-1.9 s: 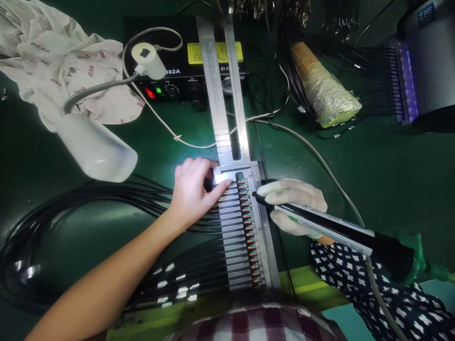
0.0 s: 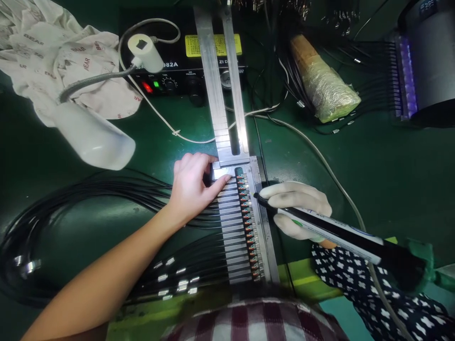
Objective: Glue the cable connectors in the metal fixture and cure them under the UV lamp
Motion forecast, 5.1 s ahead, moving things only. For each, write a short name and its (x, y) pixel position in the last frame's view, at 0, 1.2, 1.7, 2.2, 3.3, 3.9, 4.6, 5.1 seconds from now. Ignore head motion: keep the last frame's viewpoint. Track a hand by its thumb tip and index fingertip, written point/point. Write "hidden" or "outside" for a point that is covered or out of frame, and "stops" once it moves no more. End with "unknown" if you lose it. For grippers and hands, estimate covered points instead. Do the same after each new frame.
black glue dispenser syringe: (344, 233) (340, 231) (343, 235) (341, 247) (342, 240) (356, 253) (343, 249) (346, 253)
right hand: (273, 214)/(270, 206) (269, 214)/(266, 206) (270, 215)/(269, 205) (270, 223)/(268, 217) (271, 219)/(269, 211) (277, 224)/(275, 218) (272, 225)/(269, 220) (272, 228)/(270, 223)

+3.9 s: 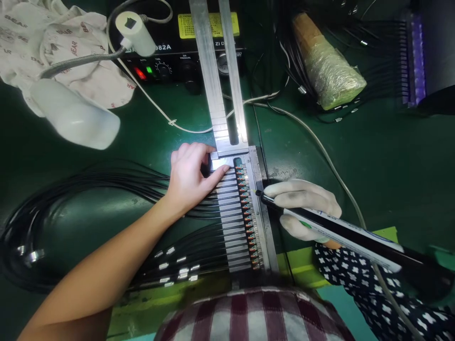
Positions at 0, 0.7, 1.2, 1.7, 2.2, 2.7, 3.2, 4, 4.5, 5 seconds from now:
black glue dispenser syringe: (357, 239) (343, 236) (346, 239) (348, 238) (344, 232) (344, 233) (345, 229) (345, 232) (343, 229) (347, 234)

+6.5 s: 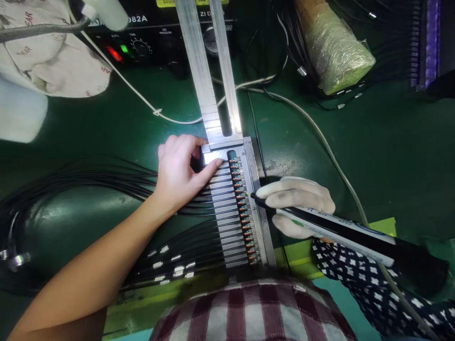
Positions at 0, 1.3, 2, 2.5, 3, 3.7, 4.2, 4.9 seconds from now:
black glue dispenser syringe: (353, 233) (354, 246) (356, 248) (354, 245) (352, 241) (354, 245) (352, 243) (358, 266)
right hand: (268, 212)/(266, 207) (270, 219)/(269, 213) (270, 222)/(269, 215) (270, 220)/(270, 214) (270, 216)/(267, 211) (271, 219)/(268, 213) (269, 219)/(267, 213) (273, 230)/(271, 226)

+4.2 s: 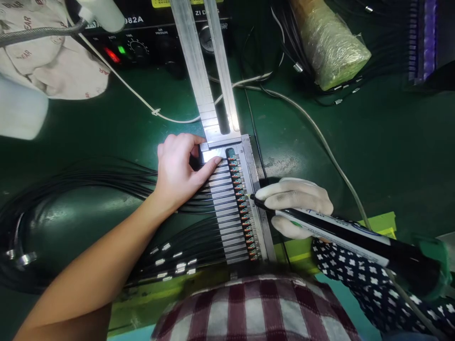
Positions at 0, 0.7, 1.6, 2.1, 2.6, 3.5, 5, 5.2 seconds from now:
black glue dispenser syringe: (348, 235) (354, 257) (354, 252) (352, 245) (350, 244) (350, 264) (353, 257) (352, 255)
right hand: (268, 214)/(265, 208) (271, 225)/(269, 221) (270, 224)/(269, 219) (268, 222)/(267, 217) (270, 218)/(267, 214) (271, 230)/(270, 227) stops

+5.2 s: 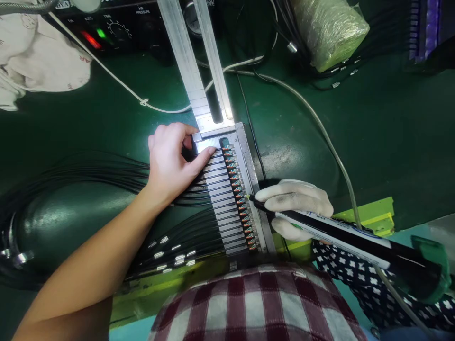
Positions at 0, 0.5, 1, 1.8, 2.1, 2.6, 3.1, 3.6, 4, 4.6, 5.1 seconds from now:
black glue dispenser syringe: (350, 237) (347, 242) (350, 257) (352, 257) (354, 258) (352, 256) (350, 257) (352, 271) (352, 267) (356, 270) (353, 266)
right hand: (267, 216)/(266, 211) (267, 221)/(266, 213) (270, 225)/(268, 221) (271, 225)/(269, 224) (273, 226)/(271, 225) (271, 226)/(269, 223) (271, 225)/(270, 222) (270, 233)/(270, 232) (271, 233)/(270, 231) (274, 235)/(273, 234) (272, 234)/(271, 230)

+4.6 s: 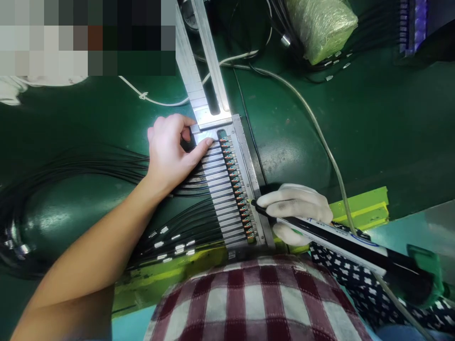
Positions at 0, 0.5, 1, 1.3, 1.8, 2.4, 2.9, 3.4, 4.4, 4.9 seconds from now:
black glue dispenser syringe: (347, 244) (344, 241) (358, 260) (347, 255) (350, 257) (351, 256) (347, 254) (349, 270) (350, 268) (355, 273)
right hand: (270, 219)/(269, 217) (269, 218)/(267, 214) (276, 223)/(275, 224) (271, 224)/(269, 222) (270, 227)/(270, 225) (271, 226)/(271, 223) (272, 224)/(271, 223) (272, 233)/(272, 232) (274, 235)/(273, 233) (278, 238)/(277, 236)

